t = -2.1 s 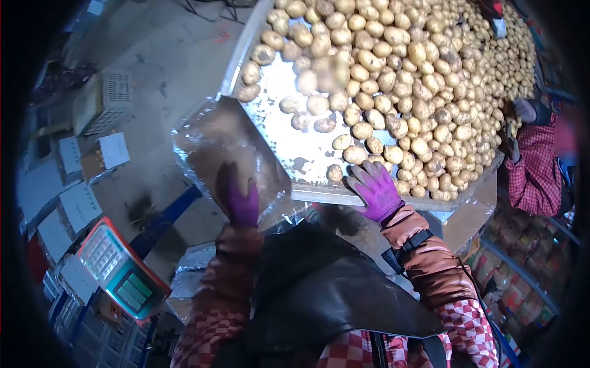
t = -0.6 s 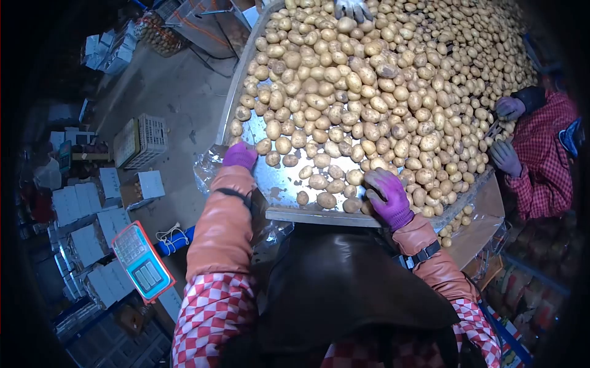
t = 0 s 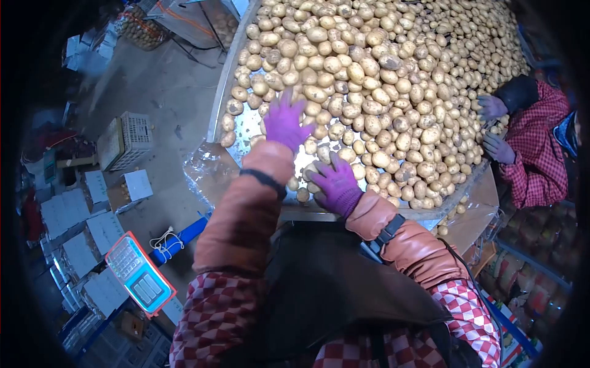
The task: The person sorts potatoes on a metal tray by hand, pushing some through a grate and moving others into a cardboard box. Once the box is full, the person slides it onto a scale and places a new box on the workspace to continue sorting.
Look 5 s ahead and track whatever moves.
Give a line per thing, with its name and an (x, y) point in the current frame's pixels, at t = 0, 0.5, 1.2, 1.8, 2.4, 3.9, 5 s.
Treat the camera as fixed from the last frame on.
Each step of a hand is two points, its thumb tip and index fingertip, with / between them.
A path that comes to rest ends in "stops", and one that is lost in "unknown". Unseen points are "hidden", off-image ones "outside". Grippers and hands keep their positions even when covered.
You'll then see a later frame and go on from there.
left hand: (313, 127)/(305, 101) (285, 160)/(269, 140) (291, 153)/(278, 136) (297, 115)/(286, 100) (341, 179)/(345, 152) (274, 195)/(275, 177) (297, 181)/(288, 162)
right hand: (319, 190)/(314, 174) (340, 140)/(341, 116) (363, 172)/(369, 148) (324, 197)/(319, 174) (399, 178)/(384, 167) (407, 187)/(400, 173) (367, 184)/(367, 169)

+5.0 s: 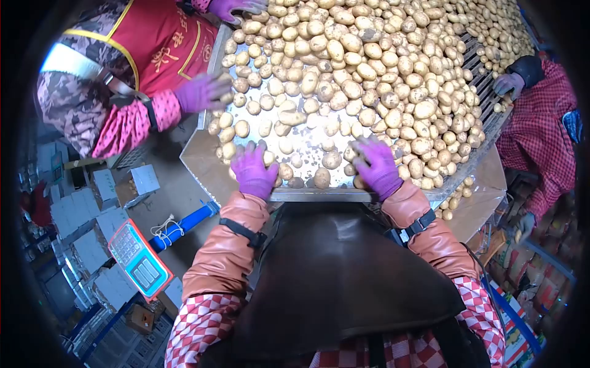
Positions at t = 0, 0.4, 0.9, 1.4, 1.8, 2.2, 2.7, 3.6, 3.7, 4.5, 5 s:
left hand: (283, 161)/(273, 142) (283, 160)/(280, 139) (282, 171)/(278, 153) (264, 163)/(261, 147) (261, 151)/(257, 136) (343, 170)/(339, 140) (363, 175)/(366, 141) (310, 160)/(312, 148) (307, 161)/(309, 146) (317, 170)/(323, 154) (266, 144)/(257, 128)
right hand: (355, 162)/(355, 145) (345, 161)/(341, 146) (320, 174)/(317, 150) (333, 153)/(336, 126) (328, 171)/(322, 154) (349, 151)/(333, 141) (394, 136)/(394, 125) (425, 167)/(402, 157) (430, 172)/(405, 158) (369, 178)/(376, 152) (387, 96)/(391, 77)

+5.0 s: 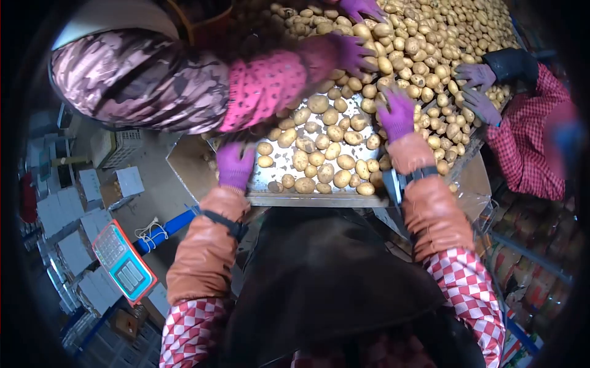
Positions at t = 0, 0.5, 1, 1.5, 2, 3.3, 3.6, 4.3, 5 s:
large pale potato: hidden hidden hidden (353, 116) (428, 182) hidden hidden hidden hidden
left hand: (253, 149)/(245, 133) (300, 167)/(302, 152) (301, 185)/(298, 177) (286, 164)/(284, 143) (295, 163)/(294, 137) (274, 172)/(269, 157) (300, 139)/(295, 121) (288, 167)/(283, 145) (333, 149)/(332, 129)
right hand: (375, 105)/(379, 86) (393, 125)/(406, 106) (314, 105)/(310, 94) (354, 128)/(350, 105) (437, 177)/(414, 166) (338, 163)/(341, 142) (326, 180)/(330, 156) (383, 155)/(384, 144) (415, 122)/(407, 117)

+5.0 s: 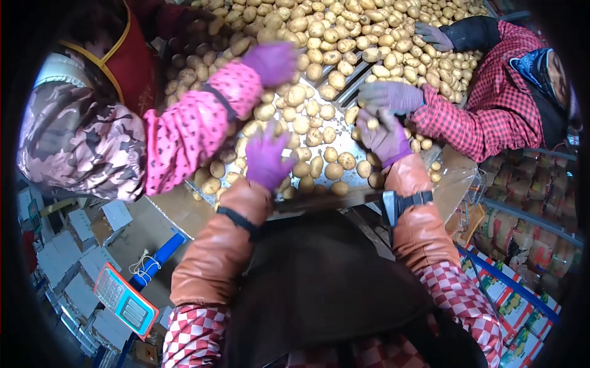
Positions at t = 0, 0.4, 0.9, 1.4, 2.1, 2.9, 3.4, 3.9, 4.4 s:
blemished potato: hidden hidden (369, 161) (385, 216) hidden hidden hidden hidden hidden
left hand: (294, 155)/(289, 134) (273, 172)/(271, 158) (280, 127)/(282, 119) (313, 188)/(323, 168) (271, 180)/(270, 158) (261, 185)/(259, 165) (280, 181)/(278, 168) (239, 185)/(234, 176) (217, 148)/(210, 132)
right hand: (378, 110)/(368, 106) (341, 160)/(338, 159) (366, 169)/(357, 156) (386, 205)/(377, 199) (364, 162)/(367, 149) (501, 216)/(514, 217) (469, 206)/(480, 200) (333, 163)/(332, 144) (308, 163)/(309, 146)

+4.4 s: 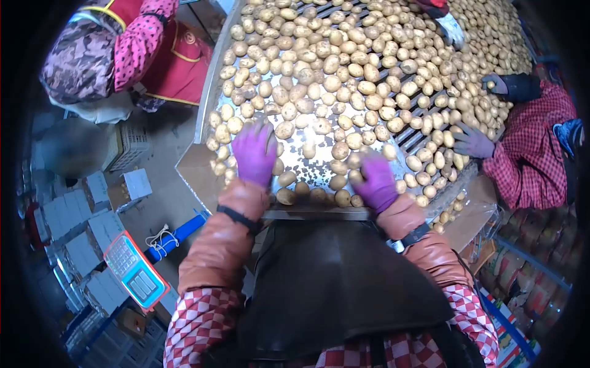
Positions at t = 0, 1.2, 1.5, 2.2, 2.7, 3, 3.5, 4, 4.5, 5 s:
left hand: (274, 140)/(271, 123) (324, 164)/(330, 136) (348, 182)/(352, 158) (275, 180)/(269, 160) (286, 148)/(288, 130) (268, 166)/(273, 152) (304, 162)/(301, 141) (292, 149)/(291, 126) (269, 172)/(271, 151) (275, 171)/(276, 154)
right hand: (357, 172)/(361, 156) (478, 228)/(477, 222) (461, 188)/(453, 177) (373, 131)/(383, 112) (383, 181)/(385, 165) (366, 193)/(368, 168) (382, 171)/(386, 152) (345, 162)/(342, 135) (328, 153)/(319, 141) (302, 216)/(301, 208)

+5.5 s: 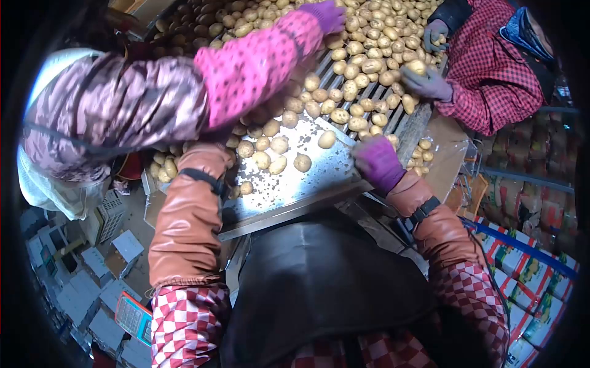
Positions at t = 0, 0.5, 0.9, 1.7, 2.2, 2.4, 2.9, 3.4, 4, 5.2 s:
small yellow potato: hidden hidden hidden hidden hidden hidden hidden (343, 148) (341, 171) hidden
left hand: (240, 128)/(231, 110) (271, 168)/(264, 136) (257, 182)/(249, 164) (225, 131)/(213, 112) (246, 201)/(238, 179) (238, 207)/(228, 191) (285, 201)/(286, 179) (189, 173)/(187, 170) (246, 180)/(232, 157) (241, 200)/(226, 178)
right hand: (356, 163)/(356, 158) (347, 175)/(353, 176) (320, 151)/(326, 139) (288, 169)/(280, 156) (315, 154)/(311, 139) (326, 144)/(328, 131) (293, 145)/(295, 131) (352, 144)/(337, 133) (356, 151)/(331, 155) (317, 151)/(313, 139)

